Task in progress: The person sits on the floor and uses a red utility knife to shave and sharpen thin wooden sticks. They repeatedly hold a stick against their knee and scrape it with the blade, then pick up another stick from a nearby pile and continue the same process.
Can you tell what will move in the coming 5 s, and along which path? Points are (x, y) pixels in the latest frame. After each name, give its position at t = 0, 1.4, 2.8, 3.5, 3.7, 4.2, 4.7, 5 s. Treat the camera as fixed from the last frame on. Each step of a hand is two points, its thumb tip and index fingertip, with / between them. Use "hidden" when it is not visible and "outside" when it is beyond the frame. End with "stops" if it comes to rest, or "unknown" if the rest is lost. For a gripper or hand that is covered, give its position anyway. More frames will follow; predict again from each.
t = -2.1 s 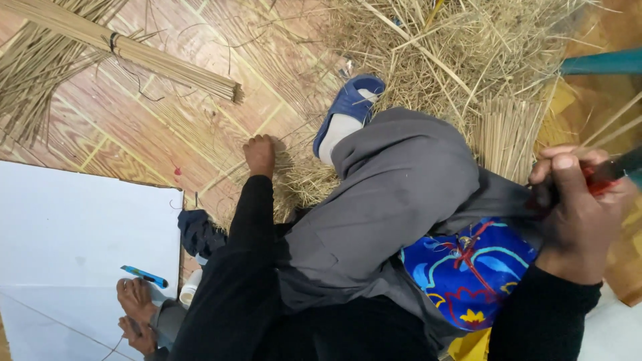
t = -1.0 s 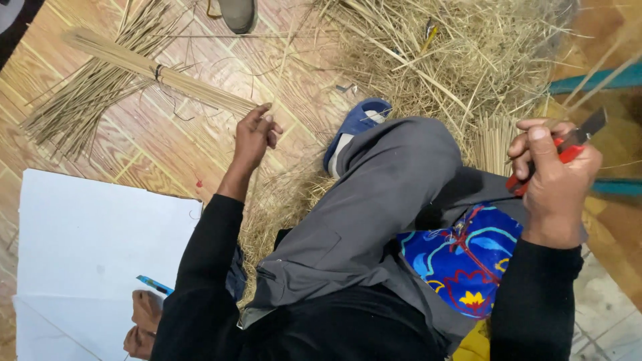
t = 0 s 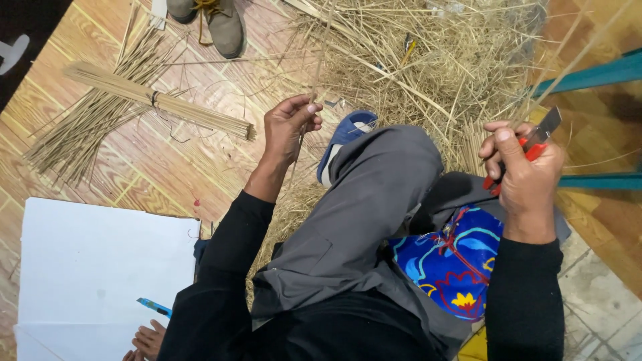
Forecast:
red utility knife: (530, 149) (425, 179) (497, 169) (510, 162) (507, 160) (508, 158) (515, 162) (523, 165)
tied bundle of sticks: (154, 98) (154, 98) (154, 98) (146, 105) (149, 110) (147, 115) (145, 122) (145, 122)
thin wooden stick: (313, 95) (379, 119) (468, 123) (480, 115) (477, 114) (479, 107) (486, 112) (495, 110)
pair of thin wooden sticks: (570, 52) (453, 68) (560, 74) (549, 94) (545, 92) (542, 99) (537, 117) (548, 119)
left hand: (312, 108)/(311, 98) (377, 78)/(386, 54) (269, 145)/(263, 140) (254, 166)/(249, 159) (255, 176)/(249, 174) (244, 176)/(241, 174) (288, 202)/(280, 209) (312, 197)/(307, 202)
right hand: (501, 130)/(496, 132) (393, 184)/(387, 182) (465, 168)/(461, 165) (481, 164)/(474, 164) (479, 162)/(472, 162) (484, 158)/(474, 157) (487, 162)/(478, 160) (497, 164)/(492, 158)

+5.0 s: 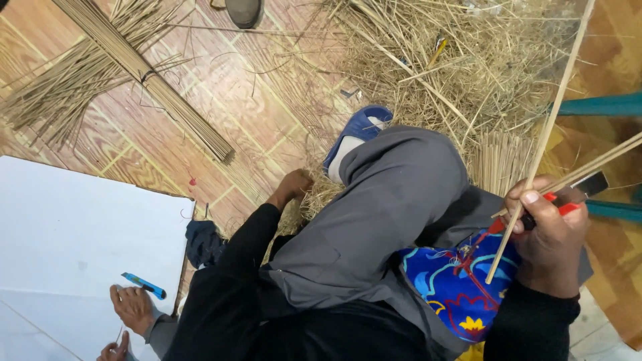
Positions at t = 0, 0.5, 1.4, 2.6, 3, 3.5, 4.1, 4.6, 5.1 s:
red utility knife: (562, 204) (525, 194) (451, 222) (501, 196) (502, 193) (511, 195) (502, 188) (514, 190) (508, 207)
thin wooden stick: (544, 138) (500, 143) (426, 131) hidden hidden hidden hidden hidden hidden
pair of thin wooden sticks: (602, 160) (625, 98) (520, 55) hidden hidden hidden hidden hidden hidden
left hand: (311, 185)/(305, 189) (276, 183)/(270, 179) (429, 149)/(433, 138) (236, 119)/(235, 124) (220, 150)/(229, 153) (232, 160)/(236, 158) (245, 149)/(250, 147) (230, 183)/(231, 181) (355, 204)/(362, 191)
right hand: (532, 197)/(528, 189) (493, 190)/(493, 185) (428, 221)/(419, 214) (474, 185)/(465, 169) (472, 180)/(464, 165) (483, 182)/(476, 165) (474, 176)/(468, 161) (487, 178)/(479, 162) (481, 198)/(474, 169)

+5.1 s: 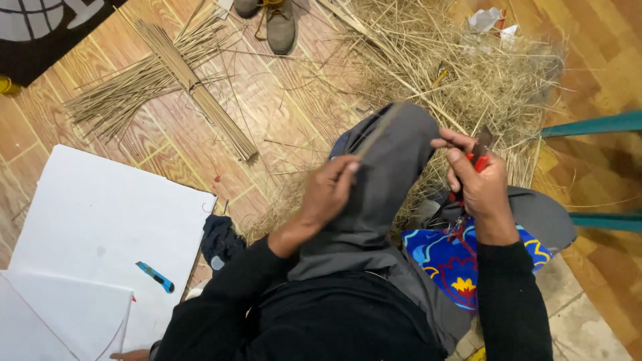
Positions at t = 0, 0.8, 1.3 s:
red utility knife: (476, 160) (489, 154) (483, 180)
thin wooden stick: (375, 133) (541, 102) (504, 98)
left hand: (351, 169)/(357, 158) (420, 166)/(431, 171) (400, 176)/(410, 178)
right hand: (454, 153)/(447, 134) (468, 145)/(456, 131) (454, 172)/(445, 174)

